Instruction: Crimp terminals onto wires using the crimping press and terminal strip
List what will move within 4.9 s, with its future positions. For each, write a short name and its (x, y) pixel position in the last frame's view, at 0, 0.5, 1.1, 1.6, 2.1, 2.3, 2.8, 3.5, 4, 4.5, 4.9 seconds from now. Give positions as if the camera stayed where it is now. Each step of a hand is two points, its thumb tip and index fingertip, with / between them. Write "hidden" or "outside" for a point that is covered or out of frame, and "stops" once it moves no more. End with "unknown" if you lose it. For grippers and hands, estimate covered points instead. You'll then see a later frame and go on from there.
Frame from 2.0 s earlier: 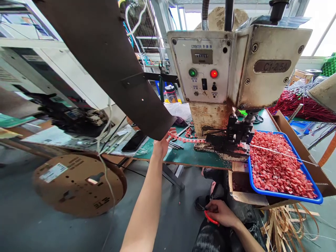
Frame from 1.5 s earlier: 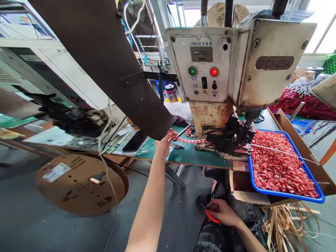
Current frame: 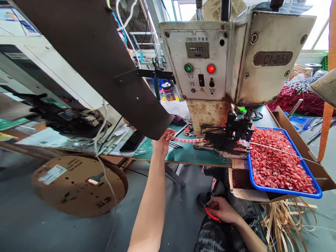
red-handled scissors: (210, 213) (211, 214) (227, 231) (256, 181) (221, 152) (221, 151) (222, 150) (248, 170) (258, 147) (262, 156) (252, 162)
left hand: (169, 129)/(168, 129) (168, 128)/(167, 129) (175, 135)/(174, 137) (221, 147)/(220, 149) (219, 151)/(217, 150) (204, 144)/(206, 144) (203, 137)/(202, 140) (203, 135)/(203, 140) (205, 137)/(204, 144) (205, 139)/(206, 145) (210, 149)/(212, 156)
right hand: (204, 212)/(205, 209) (205, 213)/(205, 209) (221, 229)/(218, 219) (248, 183)/(251, 172) (222, 151)/(224, 136) (220, 147)/(223, 136) (223, 148)/(222, 136) (247, 168)/(242, 158) (261, 146)/(257, 149) (258, 159)/(257, 153) (247, 157)/(248, 161)

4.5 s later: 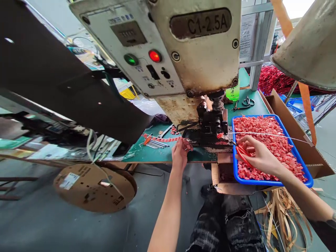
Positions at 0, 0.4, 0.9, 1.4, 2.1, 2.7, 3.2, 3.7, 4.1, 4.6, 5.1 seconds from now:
red-handled scissors: (240, 151) (224, 162) (219, 153) (216, 149) (215, 151) (212, 151) (210, 155) (216, 159) (215, 153) (235, 163) (226, 164)
thin white carrier strip: (269, 134) (269, 134) (269, 134) (269, 134) (269, 134) (269, 134) (269, 134) (269, 134) (269, 134) (269, 134) (263, 157)
left hand: (182, 138)/(186, 144) (185, 150)/(192, 156) (196, 169)/(204, 177) (193, 159)/(201, 170) (187, 158)/(196, 170) (186, 162)/(196, 173) (197, 164)/(205, 168) (215, 139)/(224, 148) (222, 145)/(226, 146) (206, 185)/(221, 183) (213, 170)/(223, 172)
right hand: (235, 156)/(237, 148) (216, 157)/(224, 159) (210, 142)/(218, 148) (208, 138)/(214, 144) (208, 139)/(214, 143) (202, 139)/(212, 145) (199, 141)/(211, 149) (203, 141)/(214, 149) (204, 146)/(216, 149) (230, 155)/(237, 160) (217, 158)/(228, 160)

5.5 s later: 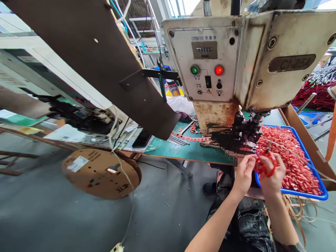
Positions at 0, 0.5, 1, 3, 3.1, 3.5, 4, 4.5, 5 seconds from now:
red-handled scissors: (265, 161) (276, 193) (284, 199) hidden hidden (250, 182) (253, 160) (254, 165) (229, 153)
thin white carrier strip: (284, 148) (296, 174) (304, 180) hidden hidden hidden hidden hidden hidden
left hand: (256, 159)/(259, 160) (272, 174)/(268, 165) (277, 172)/(267, 173) (190, 144)/(189, 142) (197, 153)/(198, 153) (223, 155)/(223, 156) (224, 154)/(223, 156) (220, 154)/(219, 157) (205, 148)/(208, 149)
right hand: (261, 157)/(267, 160) (268, 190)/(273, 188) (274, 196)/(280, 192) unknown

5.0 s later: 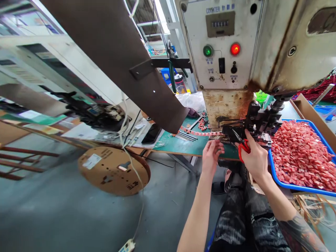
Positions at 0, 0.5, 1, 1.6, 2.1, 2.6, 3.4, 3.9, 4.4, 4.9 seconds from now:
red-handled scissors: (242, 146) (241, 143) (239, 144) (239, 143) (239, 143) (239, 143) (239, 143) (239, 143) (239, 143) (267, 158)
left hand: (216, 141)/(218, 143) (218, 134)/(222, 136) (222, 129)/(222, 134) (226, 131)/(223, 134) (226, 130)/(222, 134) (224, 131)/(222, 135) (226, 132)/(221, 136) (226, 131)/(222, 135) (227, 133)/(223, 135) (224, 131)/(222, 136)
right hand: (240, 143)/(243, 131) (243, 142)/(242, 130) (242, 144)/(242, 128) (242, 143)/(241, 128) (242, 142)/(240, 130) (242, 143)/(240, 130) (241, 142)/(239, 130) (241, 143)/(239, 129) (241, 143)/(240, 130) (264, 157)/(264, 149)

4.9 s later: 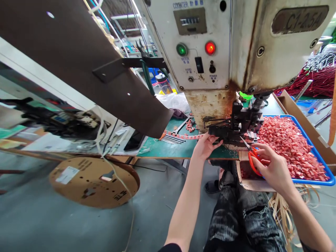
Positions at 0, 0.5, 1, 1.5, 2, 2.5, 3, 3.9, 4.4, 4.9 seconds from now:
red-handled scissors: (253, 156) (272, 149) (269, 155) (271, 180) (280, 167) (272, 136) (264, 135) (271, 136) (269, 136) (272, 149)
left hand: (211, 132)/(209, 137) (210, 131)/(210, 135) (212, 132)/(211, 138) (220, 141)/(212, 150) (220, 144)/(212, 150) (221, 144)/(212, 150) (221, 144)/(212, 151) (221, 144)/(212, 150) (221, 144)/(213, 150) (214, 138)/(210, 141)
right hand: (250, 156)/(251, 147) (261, 151)/(261, 150) (263, 155)/(263, 158) (259, 182)/(258, 180) (271, 175)/(267, 170) (262, 139)/(264, 147) (252, 143)/(262, 149) (258, 140)/(262, 147) (251, 142)/(259, 147) (256, 156)/(261, 159)

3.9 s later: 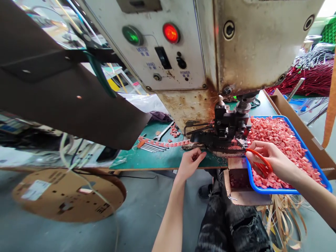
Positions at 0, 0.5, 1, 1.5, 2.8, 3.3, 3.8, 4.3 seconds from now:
red-handled scissors: (256, 160) (255, 158) (260, 177) (178, 165) (162, 172) stops
left hand: (207, 153)/(198, 160) (208, 153)/(199, 160) (199, 147)/(195, 150) (153, 168)/(156, 174) (197, 140)/(192, 145) (195, 139)/(193, 147) (184, 163)/(190, 168) (194, 188)/(194, 199)
right hand: (245, 154)/(252, 159) (237, 156)/(249, 159) (244, 173)/(251, 174) (192, 165)/(187, 160) (211, 148)/(211, 138) (211, 150)/(211, 139) (210, 159)/(210, 147) (219, 226)/(226, 235)

